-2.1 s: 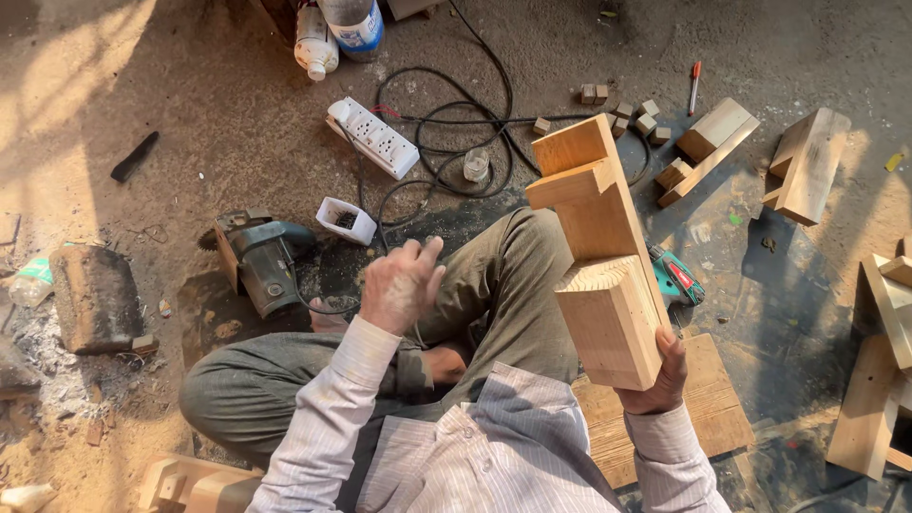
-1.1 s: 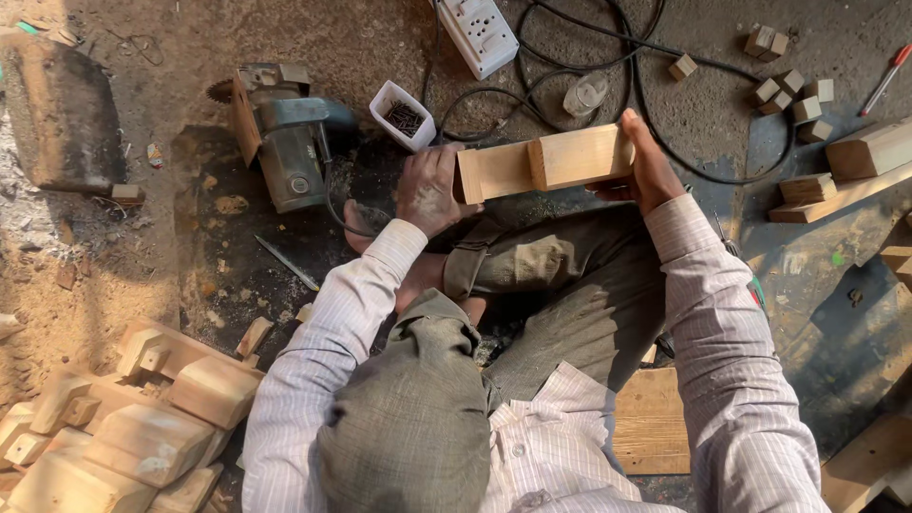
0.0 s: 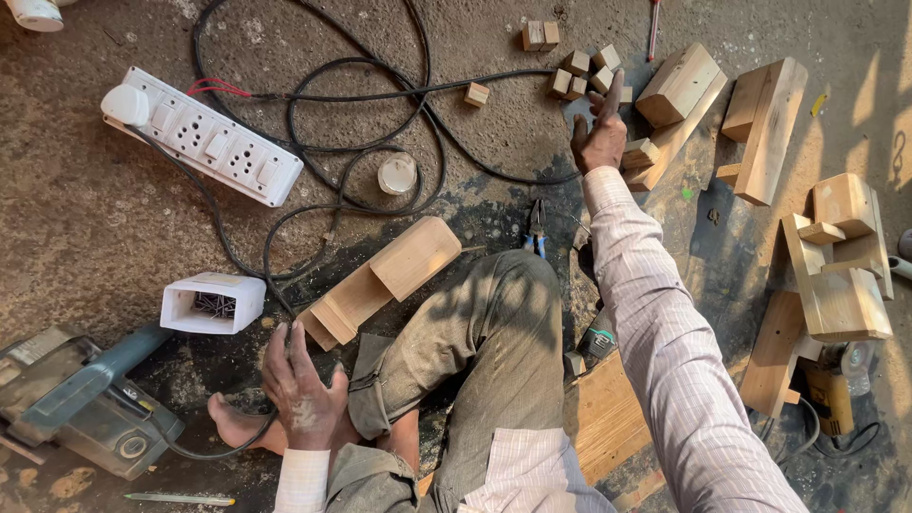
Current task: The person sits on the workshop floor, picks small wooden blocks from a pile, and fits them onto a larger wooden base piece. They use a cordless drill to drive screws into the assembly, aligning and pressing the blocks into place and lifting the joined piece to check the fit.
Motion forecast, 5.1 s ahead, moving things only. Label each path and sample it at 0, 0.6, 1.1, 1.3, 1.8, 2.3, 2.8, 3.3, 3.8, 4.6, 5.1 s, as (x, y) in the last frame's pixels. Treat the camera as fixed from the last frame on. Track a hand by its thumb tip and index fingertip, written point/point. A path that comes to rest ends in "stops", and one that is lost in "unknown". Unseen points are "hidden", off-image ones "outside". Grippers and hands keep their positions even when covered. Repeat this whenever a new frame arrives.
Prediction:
long wooden base piece with attached blocks: (380, 282) (380, 282) (380, 282) (380, 282) (380, 282) (380, 282) (380, 282) (380, 282) (380, 282) (424, 258) (401, 286)
small wooden cube: (603, 80) (600, 88) (598, 95) (539, 190) (408, 309) (356, 313) (364, 310) (368, 298) (367, 305) (375, 315) (380, 322)
teal cordless drill: (601, 331) (601, 331) (601, 331) (601, 331) (601, 331) (601, 331) (614, 352) (616, 336) (678, 356) (648, 468) (644, 443)
left hand: (341, 369)/(295, 323) (322, 361)/(285, 324) (326, 346)/(284, 327) (412, 331)/(361, 302) (407, 346)/(384, 327) (358, 333)/(332, 315) (375, 329)/(356, 305) (374, 317)/(351, 287) (375, 328)/(343, 283) (409, 271)/(464, 257) (395, 268)/(443, 262)
right hand: (573, 102)/(628, 41) (607, 68)/(674, 7) (598, 97)/(656, 51) (547, 211)/(589, 136) (453, 350)/(494, 257) (624, 306)/(683, 290) (595, 309)/(678, 298) (617, 300)/(622, 300) (669, 328)/(698, 291) (686, 394)/(665, 312) (659, 391)/(639, 324)

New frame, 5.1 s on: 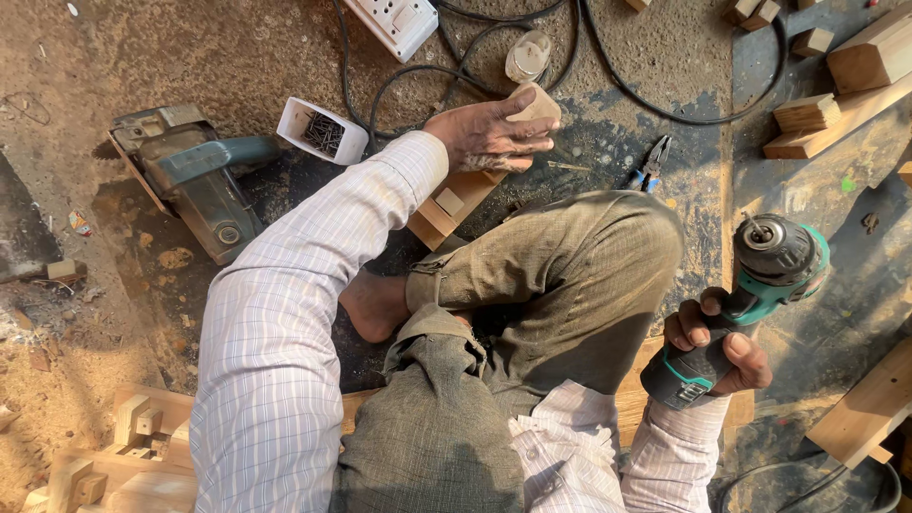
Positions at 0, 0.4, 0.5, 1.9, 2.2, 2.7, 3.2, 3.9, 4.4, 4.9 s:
long wooden base piece with attached blocks: (482, 171) (478, 139) (481, 137) (433, 177) stops
small wooden cube: (449, 202) (488, 194) (510, 185) (487, 161) stops
teal cordless drill: (758, 292) (777, 305) (779, 299) (671, 206) (644, 200) (601, 178) (542, 154) (530, 153) (536, 150) (525, 151)
left hand: (481, 151)/(532, 159) (465, 112)/(498, 94) (459, 142)/(481, 90) (487, 177)/(477, 152) (479, 166)/(480, 144) (486, 176)/(473, 158) (488, 177)/(471, 156) (487, 179)/(471, 158) (485, 171)/(470, 157) (487, 166)/(475, 156)
right hand: (740, 346)/(740, 271) (764, 366)/(743, 296) (785, 357)/(744, 300) (646, 250)/(707, 172) (621, 232)/(688, 150) (584, 211)/(628, 118) (528, 200)/(538, 94) (517, 200)/(532, 93) (518, 201)/(506, 107) (530, 193)/(489, 118)

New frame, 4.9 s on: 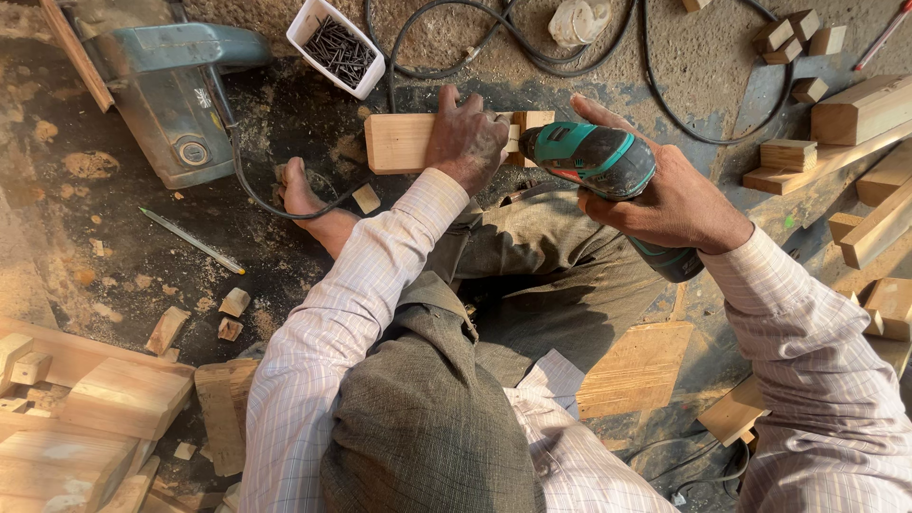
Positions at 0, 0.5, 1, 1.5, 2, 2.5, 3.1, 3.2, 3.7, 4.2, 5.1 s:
long wooden base piece with attached blocks: (447, 143) (444, 144) (431, 147) (433, 145) (433, 142) (430, 145) (426, 144) (426, 145) (425, 144) (430, 144) (440, 135)
small wooden cube: (512, 138) (510, 139) (502, 140) stops
teal cordless drill: (596, 160) (622, 148) (642, 145) (638, 130) (611, 137) (603, 140) (599, 147) (599, 149) (600, 148) (599, 113) (894, 251)
left hand: (510, 149)/(498, 135) (507, 152)/(494, 134) (502, 156)/(489, 132) (502, 156)/(493, 124) (500, 150)/(491, 120) (500, 147)/(489, 121) (497, 148)/(488, 123) (495, 147)/(487, 122) (493, 148)/(487, 123) (492, 133)/(486, 129) (491, 146)/(495, 117)
right hand: (589, 202)/(568, 116) (595, 201)/(573, 105) (582, 206)/(561, 112) (585, 202)/(569, 102) (580, 199)/(565, 107) (575, 203)/(554, 111) (564, 206)/(550, 106) (562, 205)/(548, 104) (560, 205)/(545, 104) (560, 194)/(563, 87) (786, 267)/(787, 203)

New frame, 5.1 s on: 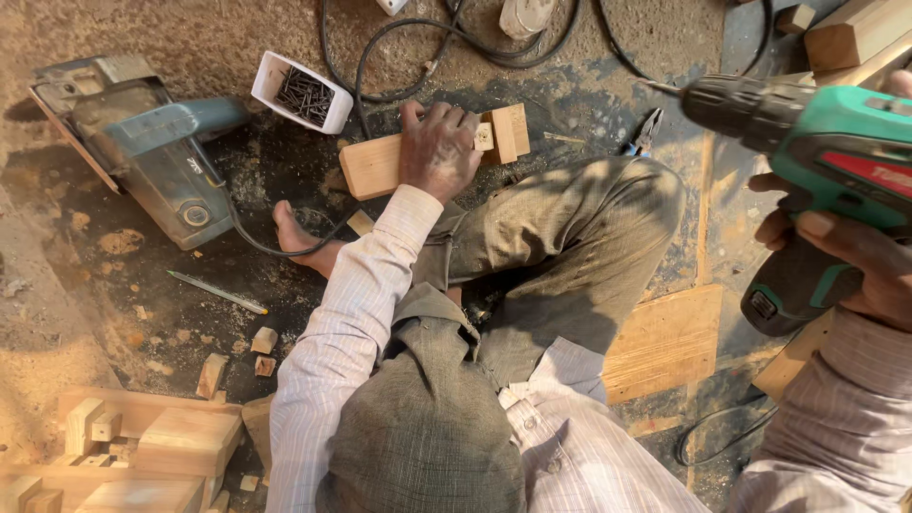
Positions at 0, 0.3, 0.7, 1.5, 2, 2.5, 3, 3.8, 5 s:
small wooden cube: (483, 137) (486, 146) (486, 132) (452, 130) (424, 127) (429, 133) (436, 130) (448, 137) (448, 139)
teal cordless drill: (841, 171) (855, 231) (795, 219) (744, 61) stops
left hand: (477, 145)/(475, 117) (483, 155)/(482, 120) (490, 164)/(488, 113) (449, 158)/(446, 108) (422, 152)/(415, 107) (427, 161)/(421, 117) (433, 158)/(430, 111) (442, 167)/(442, 121) (442, 168)/(442, 122)
right hand: (795, 206)/(787, 138) (806, 230)/(795, 195) (754, 199)/(724, 171) (678, 119)/(725, 95) (498, 18)/outside (503, 22)/outside (546, 25)/outside (474, 182)/(466, 134) (468, 175)/(468, 106)

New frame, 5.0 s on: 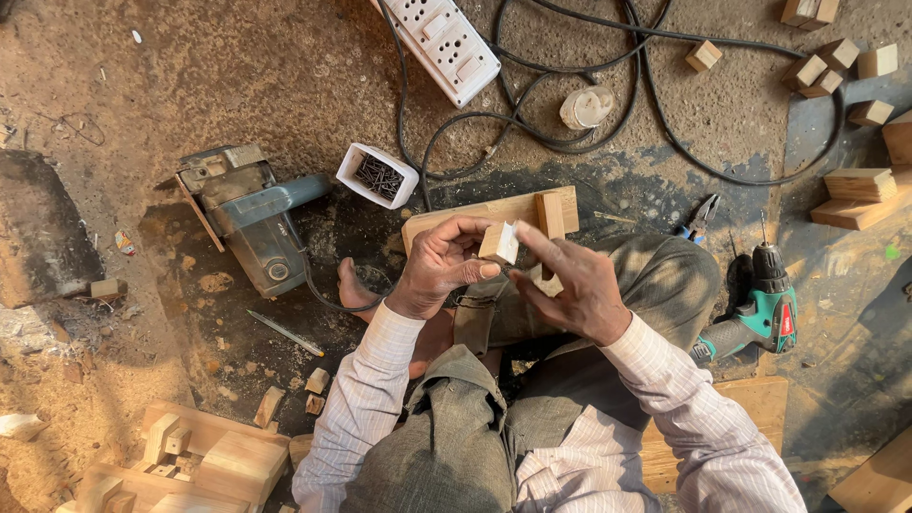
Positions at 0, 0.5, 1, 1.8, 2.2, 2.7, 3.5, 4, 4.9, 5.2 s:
small wooden cube: (499, 244) (495, 246) (494, 243) (510, 238) (514, 249) (513, 250) (506, 236) (494, 221) (501, 213) (518, 198)
left hand: (491, 272)/(495, 227) (488, 276)/(490, 229) (485, 272)/(486, 226) (507, 267)/(502, 220) (508, 278)/(508, 228) (508, 281)/(506, 227) (506, 260)/(492, 217) (499, 238)/(483, 206) (506, 231)/(500, 197) (519, 216)/(517, 185)
right hand: (515, 277)/(520, 221) (573, 146)/(594, 100) (557, 125)/(571, 102) (571, 248)/(564, 213) (543, 282)/(527, 259) (544, 261)/(526, 232) (560, 264)/(577, 208) (535, 221)/(576, 151) (542, 182)/(562, 117) (545, 179)/(565, 118)

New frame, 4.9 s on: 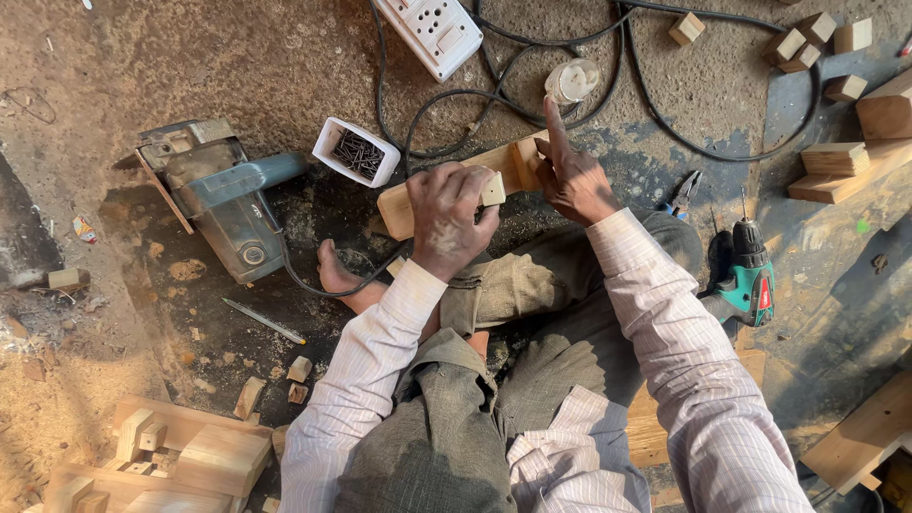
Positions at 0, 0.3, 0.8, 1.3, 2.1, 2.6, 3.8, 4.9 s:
long wooden base piece with attached blocks: (477, 180) (466, 184) (467, 184) (473, 181) (511, 187) (531, 196) (518, 195) (516, 196)
small wooden cube: (490, 188) (506, 173) (513, 169) (511, 173) (513, 143) (481, 191) (480, 198) (480, 198)
left hand: (496, 206)/(490, 171) (508, 192)/(506, 160) (513, 184)/(509, 164) (463, 231)/(458, 148) (546, 279)/(488, 206) (458, 246)/(415, 193) (381, 150)/(363, 145) (372, 160)/(368, 159)
right hand: (531, 157)/(551, 88) (534, 153)/(555, 88) (534, 154)/(556, 88) (552, 163)/(580, 97) (523, 233)/(571, 167) (555, 209)/(535, 114) (538, 232)/(552, 124) (537, 238)/(547, 131)

